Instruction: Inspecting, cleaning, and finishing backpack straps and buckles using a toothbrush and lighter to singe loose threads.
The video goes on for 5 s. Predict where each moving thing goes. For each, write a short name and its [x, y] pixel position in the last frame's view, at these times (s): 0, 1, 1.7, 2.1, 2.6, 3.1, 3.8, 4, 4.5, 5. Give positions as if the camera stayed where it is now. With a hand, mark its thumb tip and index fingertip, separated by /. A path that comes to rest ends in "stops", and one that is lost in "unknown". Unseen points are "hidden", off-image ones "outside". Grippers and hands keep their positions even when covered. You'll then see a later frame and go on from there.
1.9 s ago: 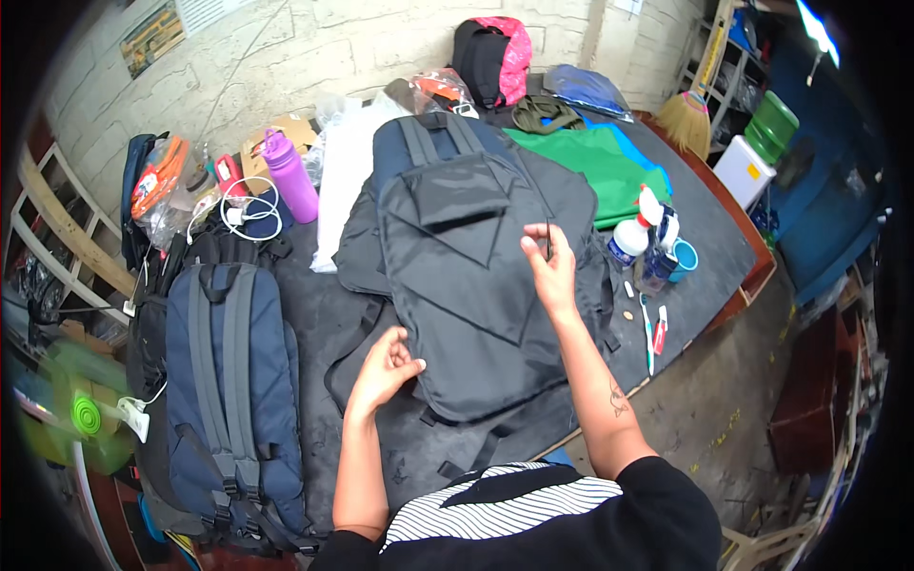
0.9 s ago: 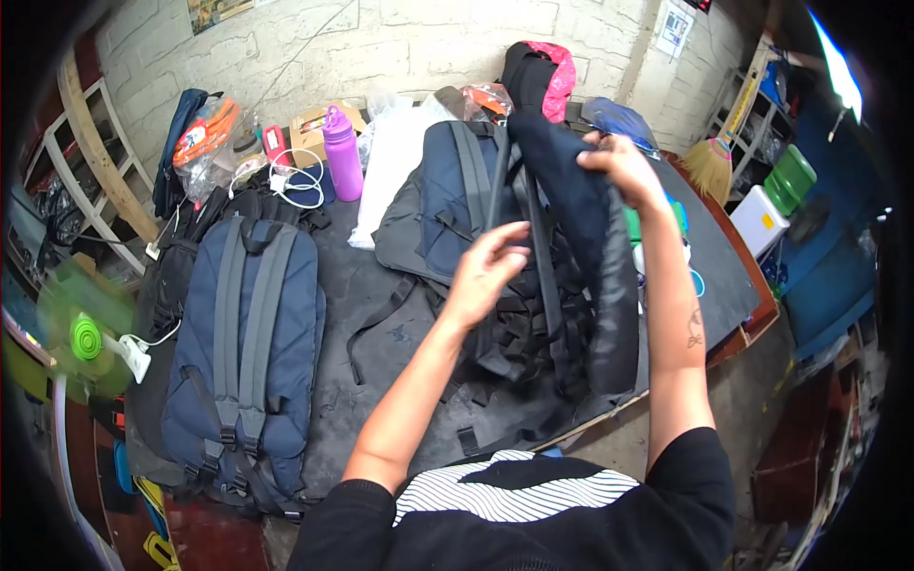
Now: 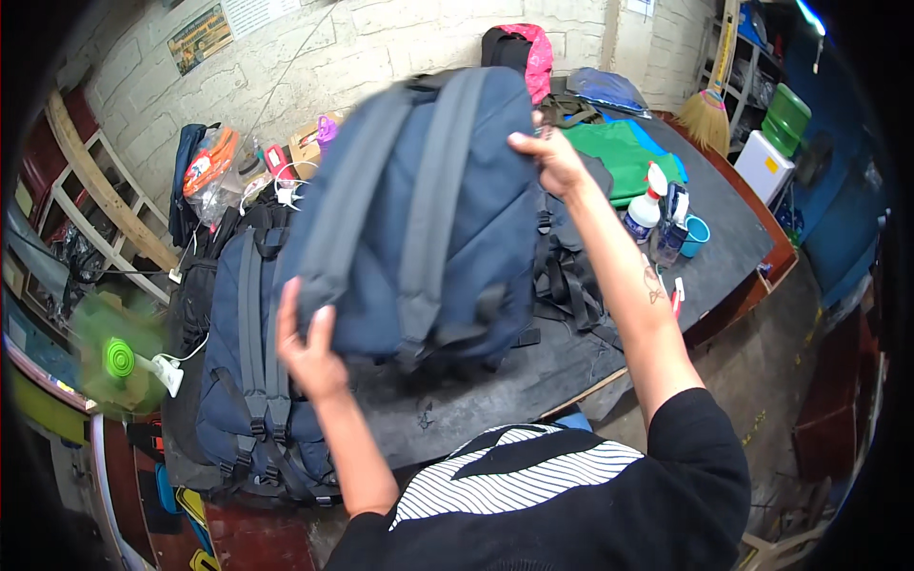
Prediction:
navy and black backpack with grey straps: [414, 221] [266, 347] stops
navy and black backpack with grey straps: [461, 126] [461, 126] [503, 178] [500, 140] [500, 208] [500, 216] [499, 256] [500, 268] [503, 287] [499, 259]
green-handled thread snips: [543, 134] [386, 256] [526, 184] [619, 144] [581, 273] [587, 327] [532, 331] [529, 323] [544, 329] [515, 346]
left hand: [322, 313]/[292, 284] [277, 395]/[245, 376] [428, 221]/[422, 232] [430, 151]/[415, 134] [482, 300]/[448, 292] [480, 313]/[468, 295] [499, 342]/[493, 334] [501, 339]/[492, 333] [490, 340]/[487, 340] [490, 347]/[491, 348]
right hand: [510, 135]/[509, 115] [379, 267]/[376, 262] [552, 212]/[570, 208] [590, 150]/[599, 153] [564, 270]/[573, 267] [569, 330]/[579, 305] [517, 338]/[520, 319] [512, 338]/[514, 314] [532, 334]/[533, 317] [523, 351]/[516, 335]

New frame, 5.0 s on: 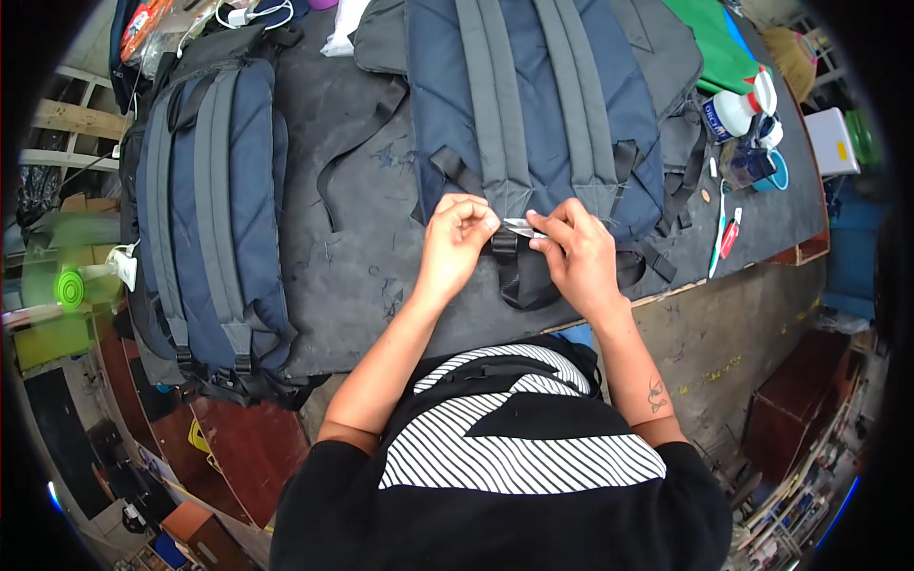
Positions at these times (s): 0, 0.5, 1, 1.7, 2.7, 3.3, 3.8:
green-handled thread snips: [530, 231] [581, 196] [565, 191] [564, 185] [565, 167] [562, 172] [556, 169]
left hand: [494, 220]/[495, 222] [505, 203]/[492, 174] [527, 170]/[530, 164] [504, 143]/[518, 149] [496, 127]/[512, 132] [504, 124]/[511, 125] [502, 123]/[510, 127]
right hand: [539, 241]/[536, 216] [559, 194]/[566, 167] [560, 181]/[558, 162] [550, 197]/[556, 172] [548, 180]/[557, 157] [551, 184]/[559, 161] [545, 180]/[557, 157]

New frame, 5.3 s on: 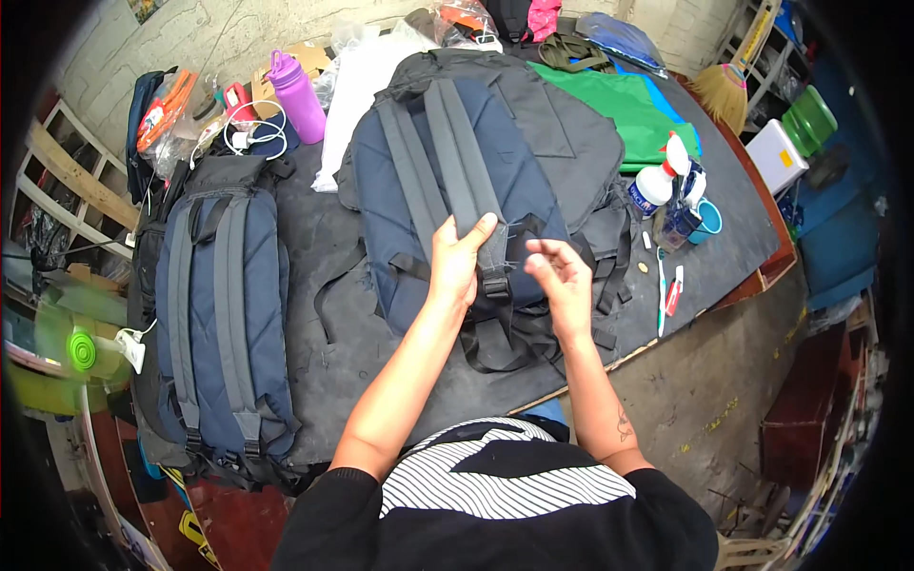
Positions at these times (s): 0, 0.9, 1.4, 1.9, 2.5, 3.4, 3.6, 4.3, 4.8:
navy and black backpack with grey straps: [457, 200] [442, 187] [448, 187] [449, 186] [447, 190] [445, 202] [447, 202] [441, 203] [439, 215]
green-handled thread snips: [551, 261] [537, 238] [548, 248] [508, 240] [531, 223] [541, 228] [527, 240] [553, 223] [534, 244]
left hand: [492, 213]/[486, 203] [488, 240]/[474, 196] [487, 247]/[468, 193] [491, 258]/[475, 204] [486, 244]/[478, 215] [491, 251]/[464, 207] [462, 217]/[470, 205] [475, 185]/[474, 181] [482, 234]/[489, 192]
right hand: [527, 261]/[528, 249] [508, 238]/[519, 223] [527, 251]/[531, 241] [515, 250]/[523, 230] [513, 229]/[519, 210] [530, 217]/[538, 203] [503, 237]/[520, 207] [518, 236]/[526, 214] [500, 257]/[515, 220]

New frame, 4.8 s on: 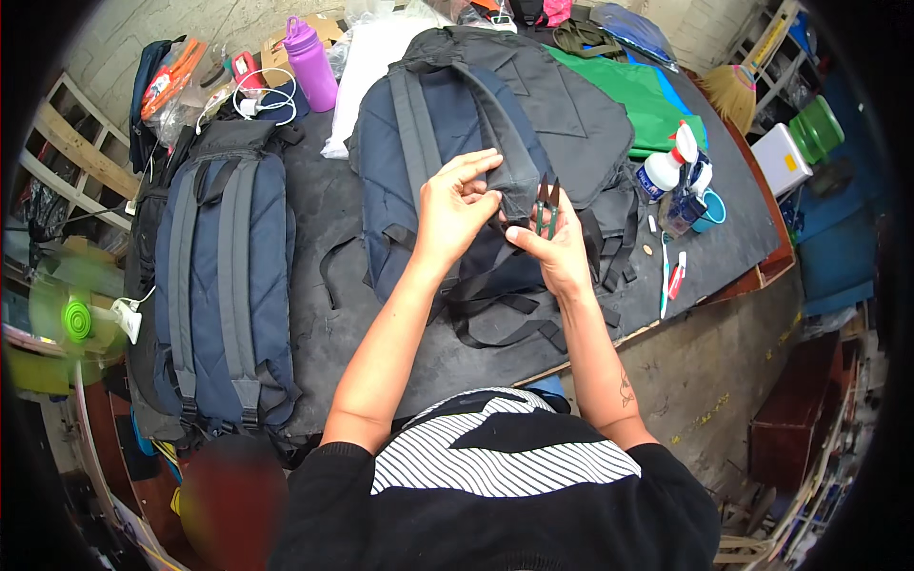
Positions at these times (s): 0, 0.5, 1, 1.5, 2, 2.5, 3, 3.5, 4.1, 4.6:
green-handled thread snips: [547, 211] [572, 207] [575, 216] [564, 223] [554, 235] [546, 240] [545, 239] [546, 237] [574, 220] [571, 218]
left hand: [496, 199]/[505, 158] [529, 205]/[530, 201] [530, 224]/[531, 212] [520, 210]/[525, 202] [516, 224]/[526, 205] [509, 224]/[515, 221] [509, 223]/[514, 220] [514, 218]/[514, 220] [523, 267]/[500, 280] [516, 242]/[528, 201]
right hand: [513, 222]/[529, 188] [542, 221]/[558, 190] [547, 223]/[558, 206] [547, 235]/[567, 213] [555, 241]/[565, 232] [549, 245]/[554, 234] [548, 243]/[557, 233] [547, 240]/[556, 231] [558, 226]/[559, 211] [550, 227]/[556, 207]

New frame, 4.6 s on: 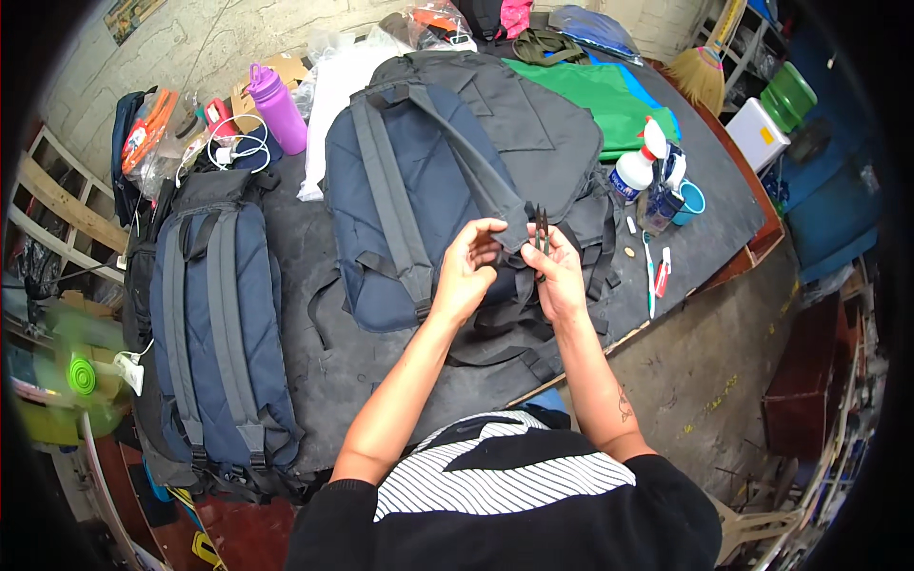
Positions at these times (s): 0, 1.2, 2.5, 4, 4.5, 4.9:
green-handled thread snips: [543, 236] [605, 291] stops
red lighter: [663, 277] [646, 258] [457, 251] [471, 274] [474, 263] [471, 262]
left hand: [492, 266]/[499, 224] [455, 211]/[480, 206] [428, 233]/[453, 215] [442, 209]/[437, 209] [438, 203]/[457, 209] [435, 206]/[454, 205]
right hand: [524, 247]/[528, 226] [639, 256]/[648, 254] [448, 247]/[457, 240] [458, 267]/[475, 262] [468, 259]/[483, 252] [467, 255]/[485, 250]

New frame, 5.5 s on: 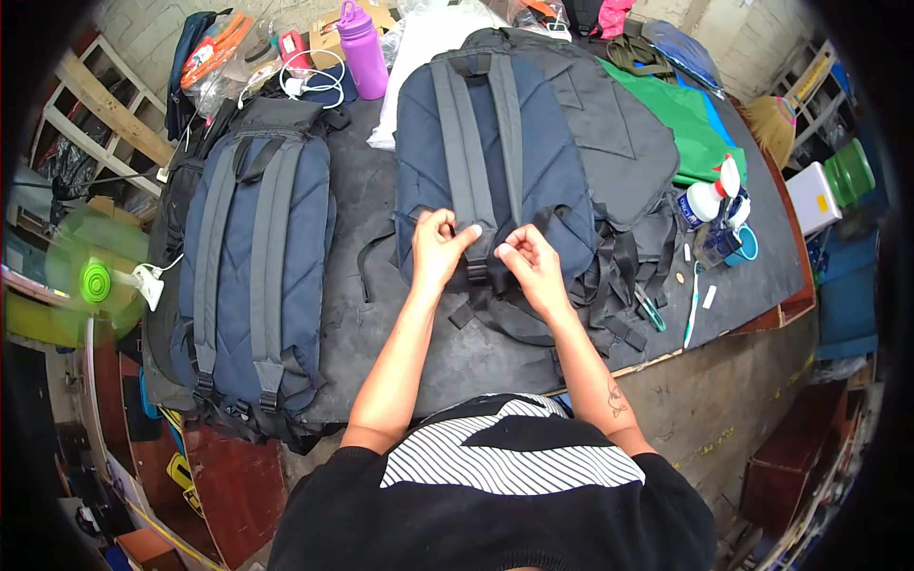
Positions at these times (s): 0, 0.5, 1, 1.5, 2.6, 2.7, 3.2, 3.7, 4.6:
red lighter: [516, 251] [520, 233] [539, 233] [529, 239] [522, 255] [518, 255] [530, 241] stops
left hand: [471, 229]/[450, 228] [470, 207]/[491, 199] [500, 214]/[481, 187] [510, 221]/[480, 179] [463, 186]/[508, 181] [466, 186]/[511, 183] [491, 174]/[515, 178] [513, 169]/[502, 172] [494, 202]/[500, 201]
right hand: [503, 247]/[511, 245] [501, 225]/[512, 222] [549, 199]/[536, 212] [542, 198]/[519, 218] [505, 249]/[526, 242] [504, 250]/[523, 241] [498, 240]/[529, 223] [517, 239]/[533, 224] [514, 249]/[514, 232]

